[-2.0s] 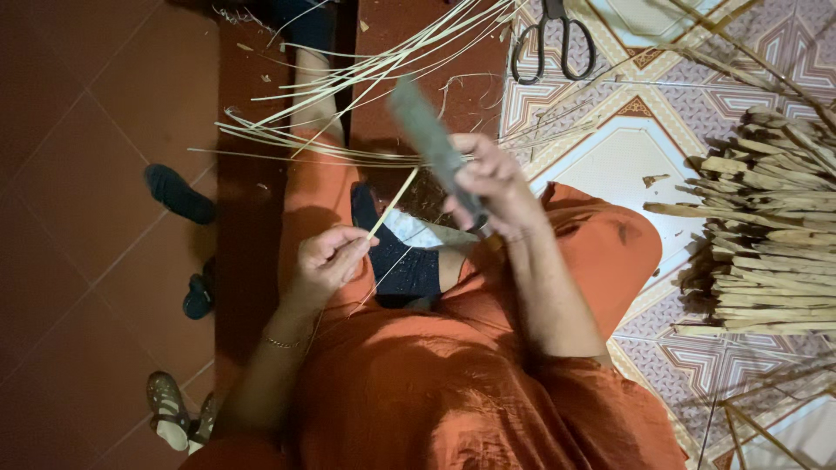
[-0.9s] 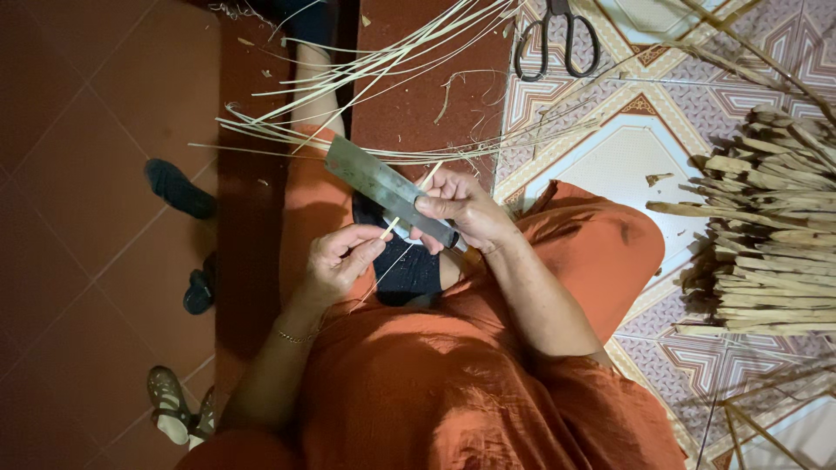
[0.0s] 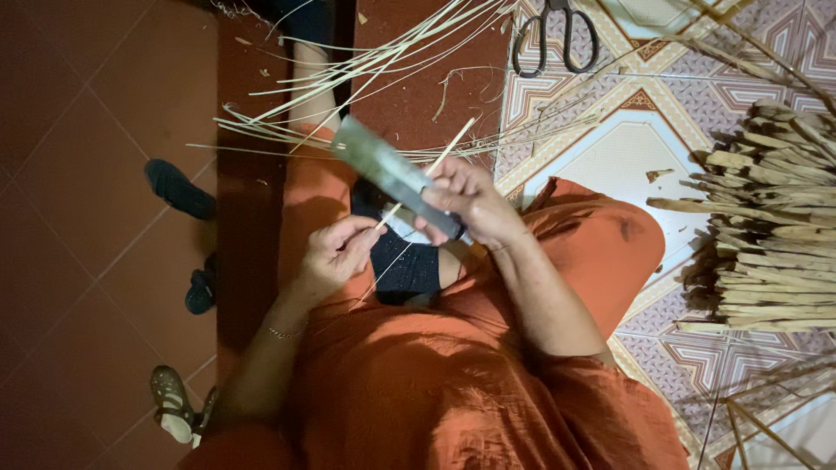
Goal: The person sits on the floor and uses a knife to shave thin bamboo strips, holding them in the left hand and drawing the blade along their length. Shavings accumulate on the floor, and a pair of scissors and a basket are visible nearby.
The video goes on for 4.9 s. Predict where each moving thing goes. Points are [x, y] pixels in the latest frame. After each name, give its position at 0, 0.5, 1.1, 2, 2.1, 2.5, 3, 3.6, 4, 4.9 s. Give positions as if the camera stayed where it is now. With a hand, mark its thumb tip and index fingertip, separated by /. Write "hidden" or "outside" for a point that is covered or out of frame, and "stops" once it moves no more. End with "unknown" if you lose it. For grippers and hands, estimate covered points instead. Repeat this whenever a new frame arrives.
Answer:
cleaver knife with wooden handle: [414, 191] [398, 210] [395, 219] [393, 220] [391, 224] [398, 218] [395, 222] [402, 211] [422, 189] [422, 192]
thin bamboo strip: [378, 227] [380, 229] [370, 231] [364, 240] [364, 242] [383, 237] [374, 240] [381, 240] [373, 251] [377, 248]
left hand: [372, 235]/[382, 234] [373, 237]/[380, 232] [364, 231]/[372, 244] [379, 235]/[383, 223] [379, 232]/[382, 223] [384, 236]/[387, 231] [374, 244]/[374, 240] [379, 246]/[384, 233] [370, 257]/[376, 247] [377, 254]/[380, 242]
right hand: [427, 191]/[423, 186] [411, 209]/[410, 205] [403, 218]/[398, 203] [404, 218]/[398, 204] [399, 223]/[394, 210] [414, 215]/[402, 211] [411, 216]/[411, 208] [416, 209]/[410, 204] [435, 189]/[433, 190] [435, 189]/[430, 187]

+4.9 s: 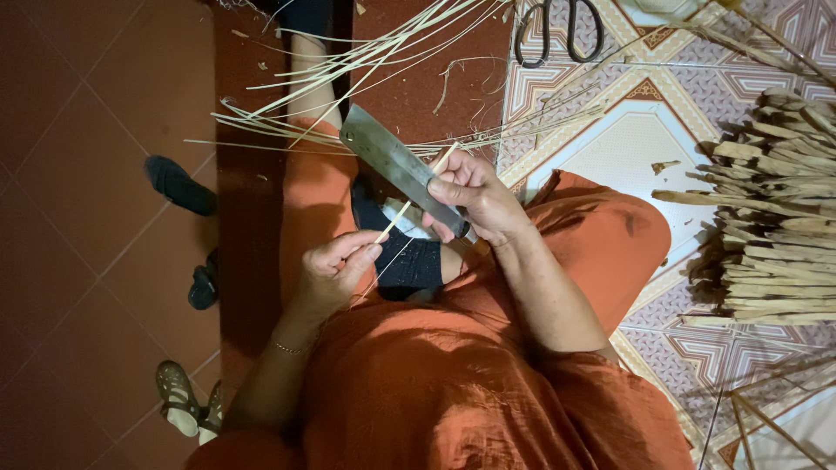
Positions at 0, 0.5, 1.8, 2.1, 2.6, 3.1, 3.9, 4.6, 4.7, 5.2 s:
cleaver knife with wooden handle: [421, 184] [466, 145] [391, 216] [394, 214] [408, 194] [421, 182] [405, 200] [431, 178] [431, 177] [457, 155]
thin bamboo strip: [376, 242] [370, 231] [375, 235] [379, 233] [378, 240] [365, 232] [383, 218] [382, 233] [382, 232] [374, 224]
left hand: [376, 248]/[379, 235] [369, 238]/[378, 231] [375, 237]/[382, 233] [380, 237]/[389, 238] [375, 243]/[383, 246] [366, 240]/[370, 236] [381, 225]/[389, 221] [382, 237]/[392, 237] [381, 236]/[391, 235] [371, 230]/[383, 228]
right hand: [433, 181]/[429, 179] [474, 149]/[465, 135] [402, 215]/[398, 209] [406, 213]/[400, 207] [423, 190]/[419, 188] [432, 182]/[417, 153] [416, 199]/[411, 189] [445, 176]/[443, 167] [445, 175]/[443, 167] [469, 155]/[462, 144]

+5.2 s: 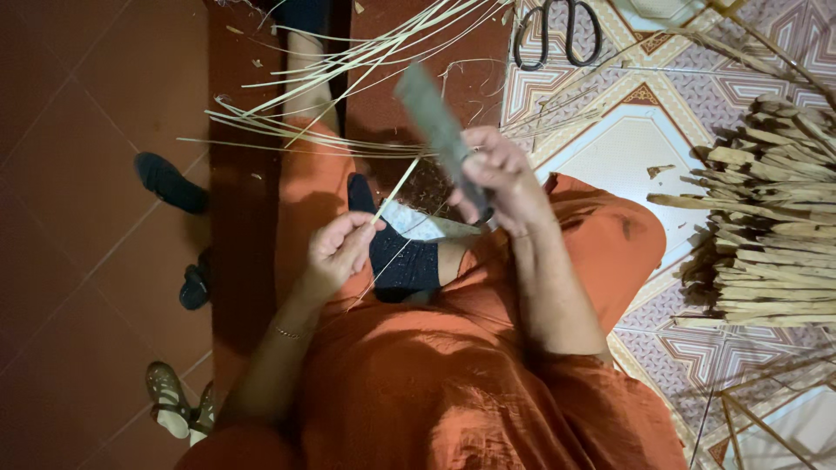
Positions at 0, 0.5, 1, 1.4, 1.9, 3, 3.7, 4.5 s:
cleaver knife with wooden handle: [456, 157] [395, 210] [433, 172] [506, 131] [599, 120] [632, 104] [638, 99] [644, 92]
thin bamboo strip: [371, 225] [375, 219] [383, 228] [347, 215] [330, 208] [423, 23] hidden hidden
thin bamboo strip: hidden hidden hidden hidden hidden hidden [385, 148] [391, 171]
left hand: [368, 230]/[380, 229] [380, 213]/[381, 230] [381, 232]/[394, 235] [342, 219]/[342, 217] [322, 211]/[323, 206] [416, 25]/[416, 23] [388, 143]/[389, 140] [435, 173]/[441, 169]
right hand: [468, 157]/[460, 145] [405, 205]/[399, 194] [447, 169]/[447, 163] [517, 127]/[520, 123] [619, 103]/[615, 105] [656, 80]/[647, 72] [659, 78]/[649, 72] [665, 76]/[657, 54]

